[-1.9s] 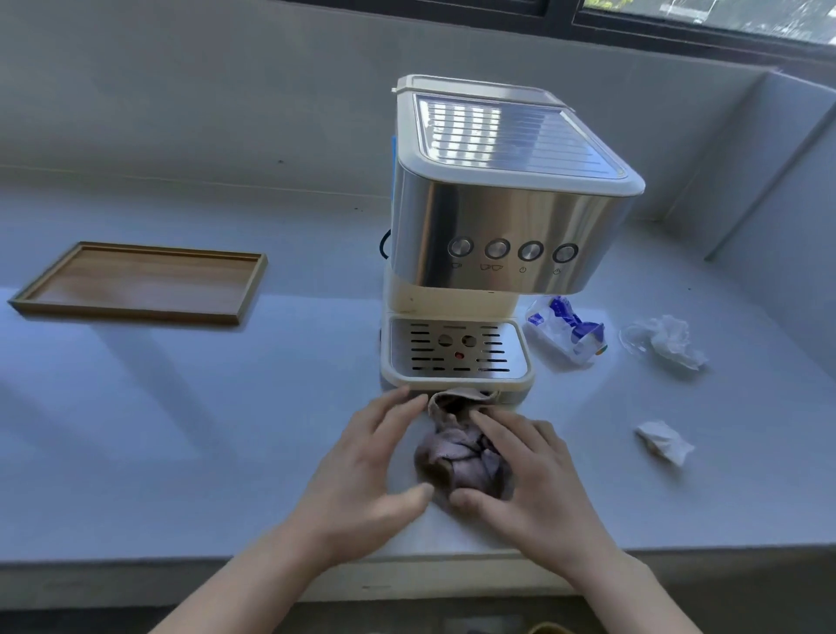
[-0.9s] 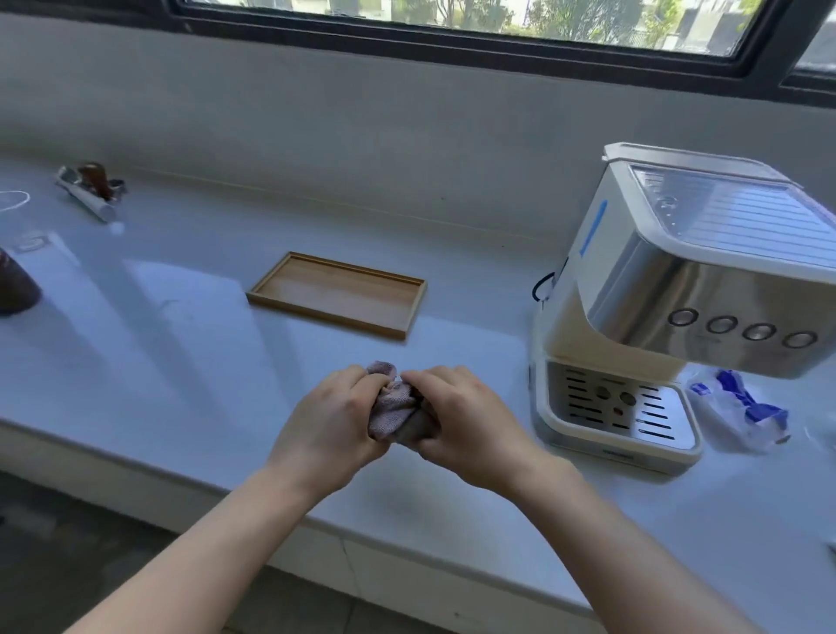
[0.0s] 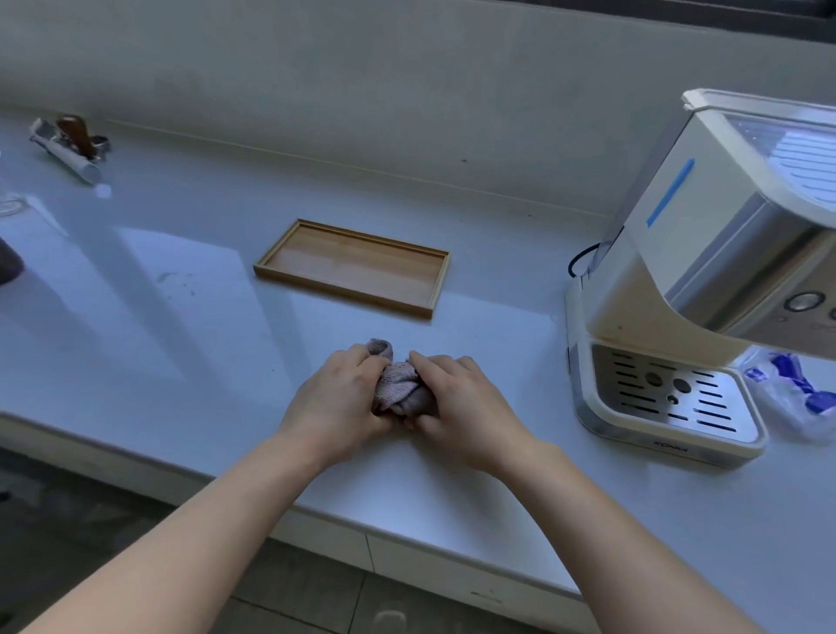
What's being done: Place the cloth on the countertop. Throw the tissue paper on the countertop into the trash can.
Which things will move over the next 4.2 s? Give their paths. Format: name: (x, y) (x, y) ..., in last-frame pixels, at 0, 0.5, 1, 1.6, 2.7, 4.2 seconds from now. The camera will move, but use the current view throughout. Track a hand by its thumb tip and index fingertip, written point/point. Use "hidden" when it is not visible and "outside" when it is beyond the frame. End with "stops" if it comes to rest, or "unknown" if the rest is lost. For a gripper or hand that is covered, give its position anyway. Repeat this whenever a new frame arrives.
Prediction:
left hand: (397, 412)/(390, 360) (496, 446)/(493, 378) outside/(831, 480) outside outside outside
right hand: (413, 410)/(409, 349) (527, 438)/(536, 377) outside outside outside outside

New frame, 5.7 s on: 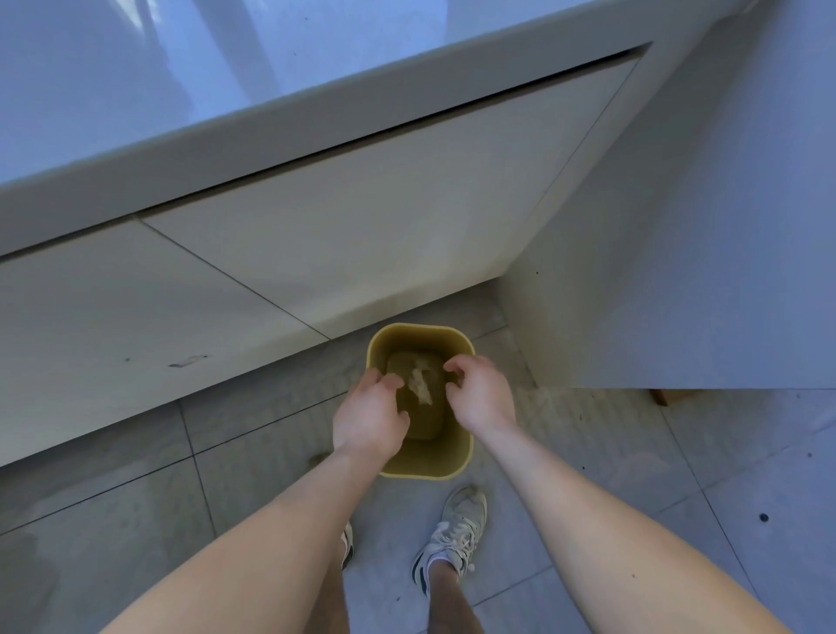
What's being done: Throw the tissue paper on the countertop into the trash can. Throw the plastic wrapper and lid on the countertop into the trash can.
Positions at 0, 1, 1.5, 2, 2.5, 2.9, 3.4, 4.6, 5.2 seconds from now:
left hand: (404, 405)/(401, 375) (372, 410)/(366, 357) (153, 347)/(161, 236) outside unknown
right hand: (447, 378)/(445, 362) (475, 378)/(469, 337) (454, 230)/(411, 123) unknown

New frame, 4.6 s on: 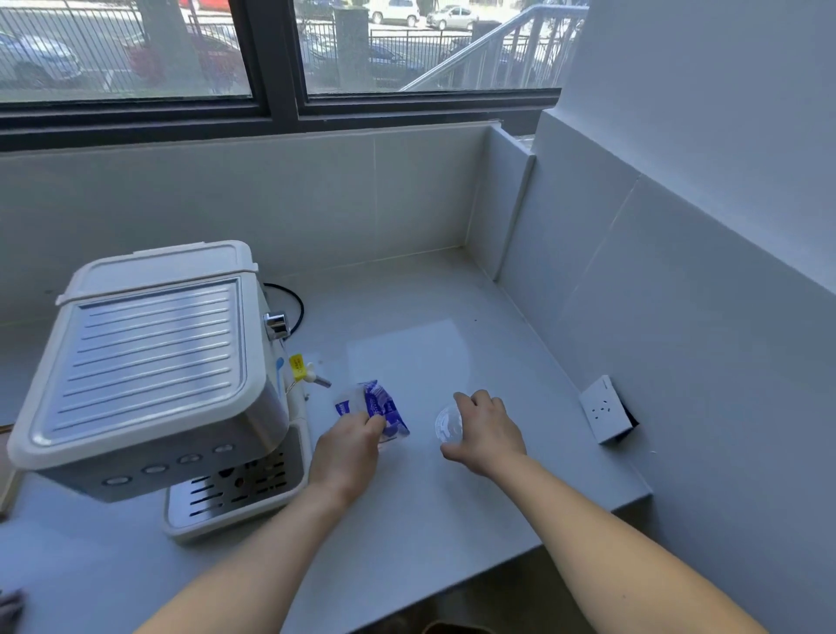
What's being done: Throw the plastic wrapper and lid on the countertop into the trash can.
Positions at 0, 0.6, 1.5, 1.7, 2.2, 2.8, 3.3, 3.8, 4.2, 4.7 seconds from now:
blue and white plastic wrapper: (372, 409) (416, 518) outside outside outside outside outside stops
clear plastic lid: (449, 424) (513, 556) outside outside outside outside hidden hidden hidden hidden
left hand: (374, 433)/(377, 429) (433, 608)/(436, 591) outside outside outside outside outside outside outside outside
right hand: (447, 445)/(458, 401) (509, 598)/(521, 520) outside outside outside outside outside outside outside outside

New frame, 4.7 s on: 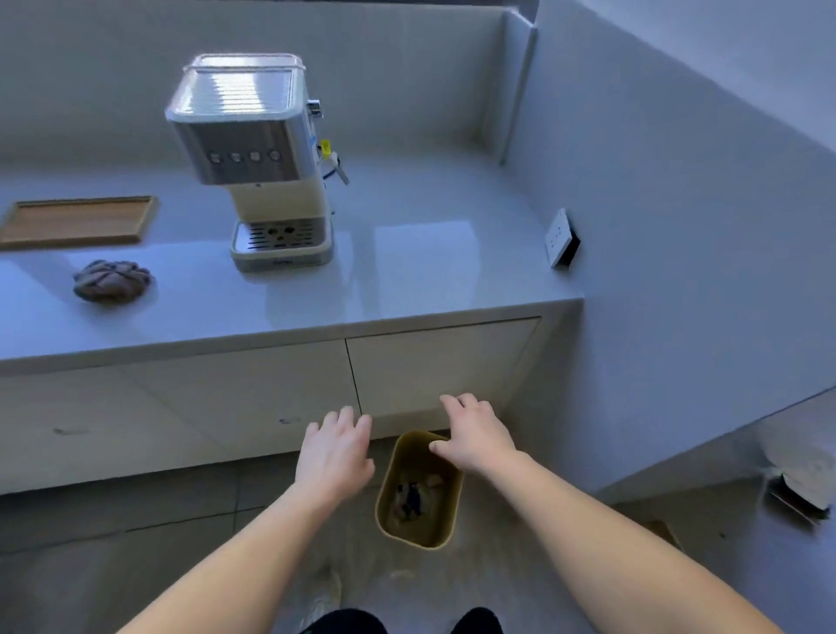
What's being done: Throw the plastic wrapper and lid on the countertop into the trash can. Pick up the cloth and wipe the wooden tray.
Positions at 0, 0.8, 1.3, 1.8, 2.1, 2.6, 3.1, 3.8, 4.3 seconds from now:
gray-purple cloth: (111, 281) (111, 281) (111, 281) (111, 281) (111, 281) (111, 284) (110, 276) (59, 201) (75, 218)
left hand: (368, 453)/(364, 430) (165, 415)/(154, 386) (38, 367)/(30, 340) (58, 299)/(55, 278) (68, 265)/(70, 247) (71, 286)/(88, 266) (79, 271)/(87, 267) (34, 199)/(43, 185) (49, 214)/(61, 204)
right hand: (428, 439)/(442, 396) (262, 393)/(270, 341) (117, 348)/(138, 303) (122, 289)/(141, 256) (124, 267)/(137, 245) (102, 292)/(120, 262) (103, 267)/(111, 261) (47, 195)/(52, 183) (62, 208)/(70, 203)

